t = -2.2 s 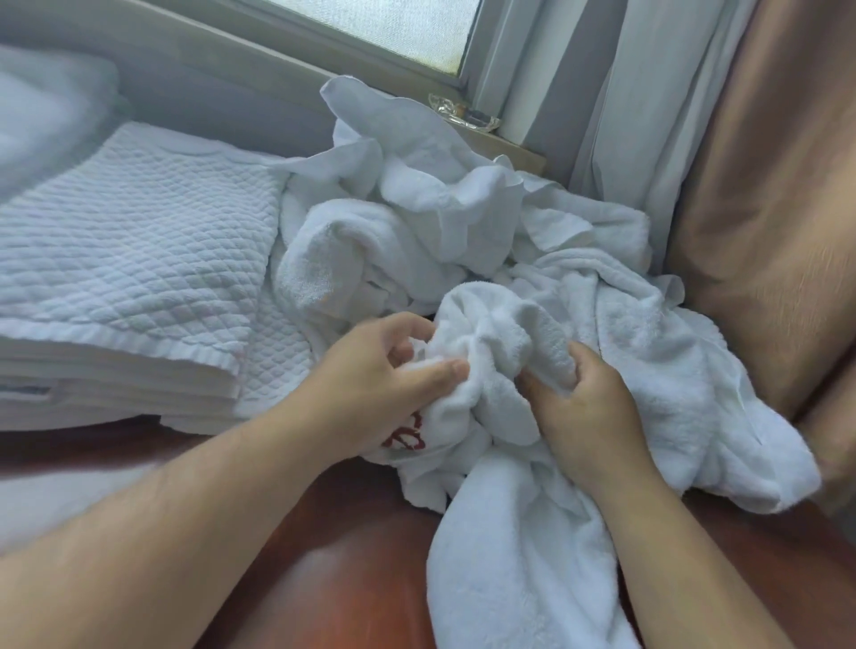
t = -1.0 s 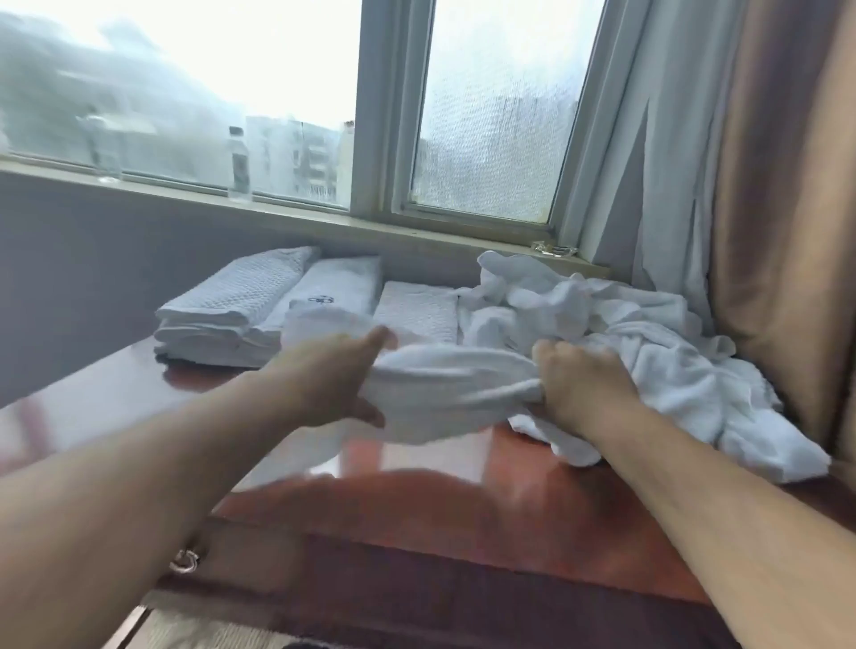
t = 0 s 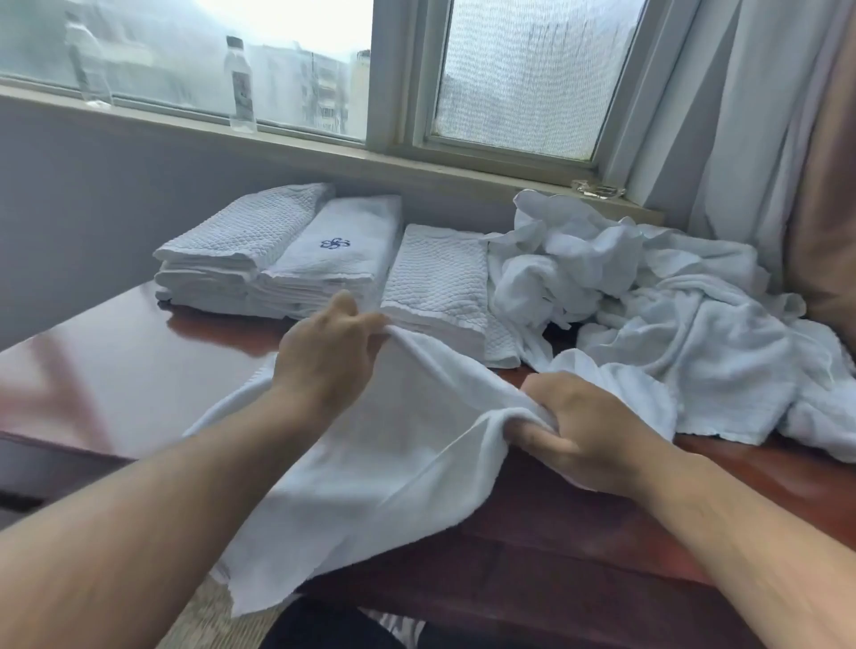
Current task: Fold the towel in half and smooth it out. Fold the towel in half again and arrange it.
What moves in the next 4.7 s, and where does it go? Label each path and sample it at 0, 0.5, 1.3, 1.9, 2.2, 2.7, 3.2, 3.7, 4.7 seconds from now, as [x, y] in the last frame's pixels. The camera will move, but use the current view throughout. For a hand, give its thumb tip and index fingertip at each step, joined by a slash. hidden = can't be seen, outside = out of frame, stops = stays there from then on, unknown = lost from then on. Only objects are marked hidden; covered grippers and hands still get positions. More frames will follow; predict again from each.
white towel with red flower emblem: [408, 442] [445, 449] [451, 479] [443, 486] [455, 490] [449, 479] [458, 474] [444, 467] [436, 471]
left hand: [385, 332]/[388, 327] [436, 444]/[427, 381] [506, 453]/[485, 403] [511, 475]/[499, 407] [515, 448]/[498, 427] [581, 452]/[554, 433] [572, 454]/[561, 423] [572, 465]/[561, 413] [566, 462]/[563, 415]
right hand: [500, 425]/[535, 424] [547, 321]/[556, 321] [676, 467]/[665, 470] [593, 431]/[597, 400] [626, 427]/[638, 437] [687, 447]/[745, 468] [748, 440]/[752, 430] [651, 419]/[661, 455] [667, 393]/[663, 428]

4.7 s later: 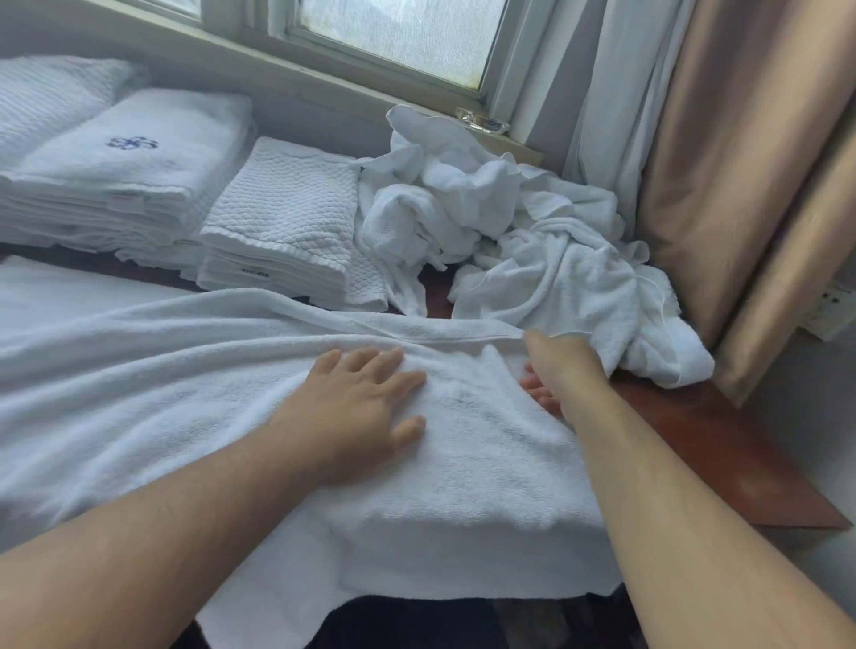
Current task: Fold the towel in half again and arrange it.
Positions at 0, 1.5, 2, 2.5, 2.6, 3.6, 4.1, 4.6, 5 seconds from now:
white towel with red flower emblem: [281, 435] [301, 431] [315, 424] [315, 436] [309, 442] [328, 448] [323, 453] [281, 467] [264, 464]
left hand: [425, 413]/[427, 361] [424, 358]/[422, 355] [426, 353]/[424, 357] [470, 390]/[451, 396] [474, 413]/[455, 400] [460, 444]/[451, 446] [465, 459]/[474, 442] [130, 339]/[162, 305] [49, 328]/outside
right hand: [531, 333]/[525, 369] [545, 330]/[539, 326] [593, 365]/[586, 373] [603, 371]/[602, 393] [608, 370]/[614, 395] [683, 412]/[707, 397] [553, 422]/[569, 393] [311, 387]/[321, 357] [112, 442]/[106, 408]

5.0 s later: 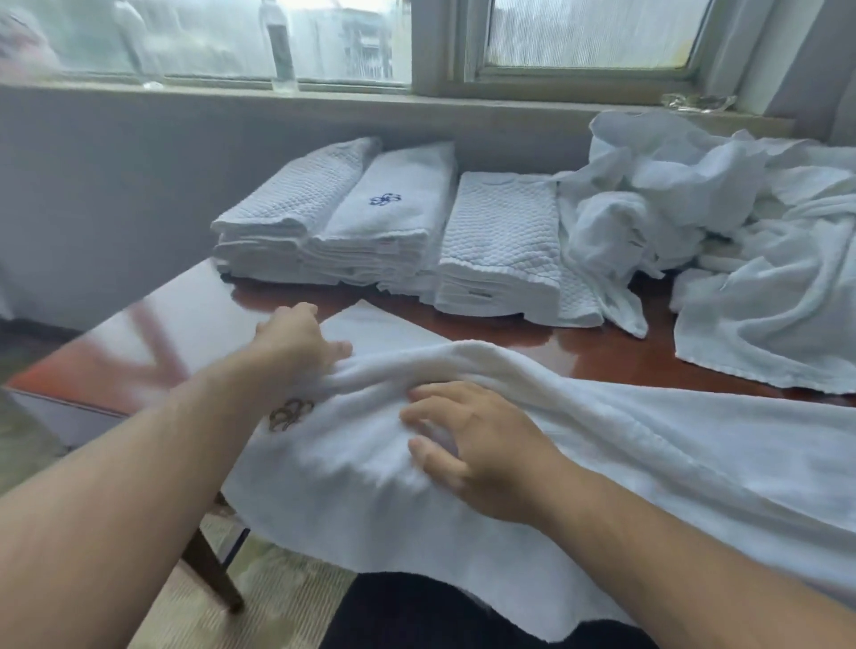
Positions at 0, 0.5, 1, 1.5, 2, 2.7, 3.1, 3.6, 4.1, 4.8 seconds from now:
white towel with red flower emblem: [502, 468] [488, 443] [512, 445] [520, 443] [524, 441] [533, 451] [527, 444] [498, 445] [477, 443] [477, 443]
left hand: [347, 344]/[312, 320] [310, 262]/[307, 253] [258, 327]/[241, 322] [247, 329]/[251, 320] [221, 309]/[226, 331] [379, 377]/[368, 347] [374, 367]/[370, 337] [650, 435]/[621, 387] [670, 471]/[625, 385] [662, 469]/[651, 421]
right hand: [408, 434]/[397, 407] [404, 413]/[390, 371] [406, 409]/[427, 409] [472, 394]/[452, 383] [409, 426]/[409, 409] [541, 457]/[547, 389] [561, 456]/[555, 388] [828, 455]/[832, 417] outside/[853, 412] outside

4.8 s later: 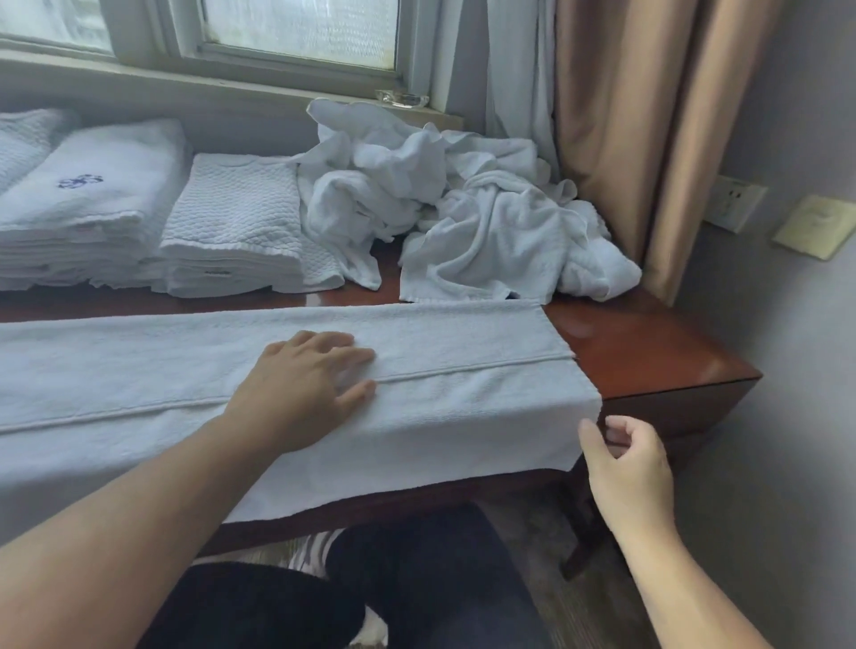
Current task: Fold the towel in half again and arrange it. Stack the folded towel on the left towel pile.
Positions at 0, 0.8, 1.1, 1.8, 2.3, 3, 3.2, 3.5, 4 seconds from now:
white towel with red flower emblem: [227, 408] [243, 412] [247, 391] [300, 358] [292, 360] [338, 362] [327, 363] [292, 366] [265, 352]
left hand: [373, 378]/[374, 348] [406, 359]/[395, 372] [444, 393]/[417, 412] [424, 285]/[413, 288] [420, 304]/[414, 304] outside/[18, 364] outside outside outside
right hand: [582, 422]/[597, 420] [588, 356]/[578, 357] [574, 312]/[568, 312] [550, 290]/[561, 318] [532, 308]/[546, 316] [157, 426]/[152, 368] [73, 491]/[39, 420] outside [29, 291]/[68, 301]

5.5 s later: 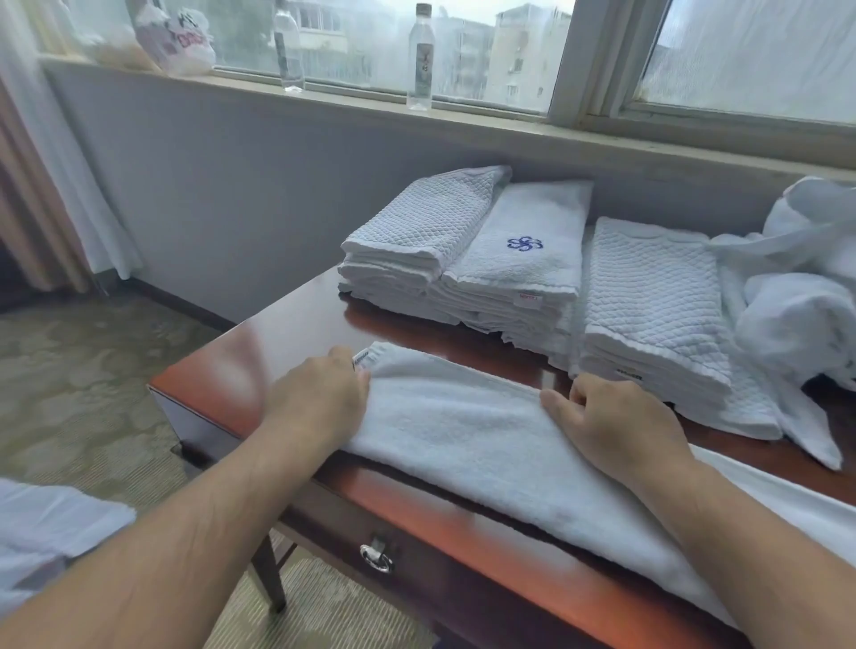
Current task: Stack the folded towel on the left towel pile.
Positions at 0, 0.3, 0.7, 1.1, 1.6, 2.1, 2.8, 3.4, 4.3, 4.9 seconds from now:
white towel with red flower emblem: [642, 502] [695, 526] [743, 543] [750, 542] [771, 535] [765, 556] [765, 556] [765, 556] [700, 523] [732, 539]
left hand: [357, 360]/[337, 369] [484, 392]/[499, 368] [666, 487]/[642, 428] [665, 442]/[644, 428] [731, 454]/[720, 445] [827, 575]/[785, 480] [779, 530]/[774, 474] [522, 427]/[512, 380] [395, 354]/[356, 319] [384, 359]/[340, 378]
right hand: [547, 385]/[581, 412] [651, 428]/[665, 457] [751, 455]/[776, 491] [806, 474]/[818, 513] outside outside outside [615, 473]/[647, 428] [499, 419]/[488, 389] [501, 420]/[492, 390]

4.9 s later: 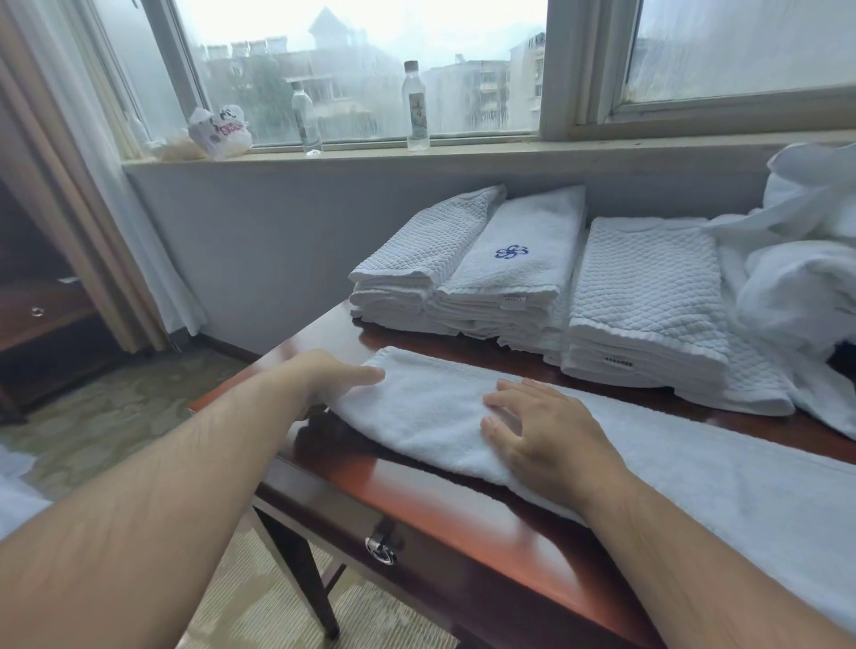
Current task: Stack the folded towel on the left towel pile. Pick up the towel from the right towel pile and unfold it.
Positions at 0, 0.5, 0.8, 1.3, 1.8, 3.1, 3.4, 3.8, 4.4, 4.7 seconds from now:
white towel with red flower emblem: [655, 484] [642, 488] [637, 488] [790, 530] [829, 542] outside outside outside outside outside
left hand: [381, 369]/[343, 389] [391, 394]/[392, 387] [405, 383]/[413, 374] [566, 373]/[576, 321] [589, 392]/[615, 387] [788, 455]/[708, 416] [749, 448]/[686, 430] [706, 422]/[715, 451] outside outside
right hand: [486, 413]/[483, 389] [486, 414]/[482, 390] [487, 412]/[483, 396] [665, 320]/[569, 375] [650, 421]/[631, 422] outside outside outside outside outside

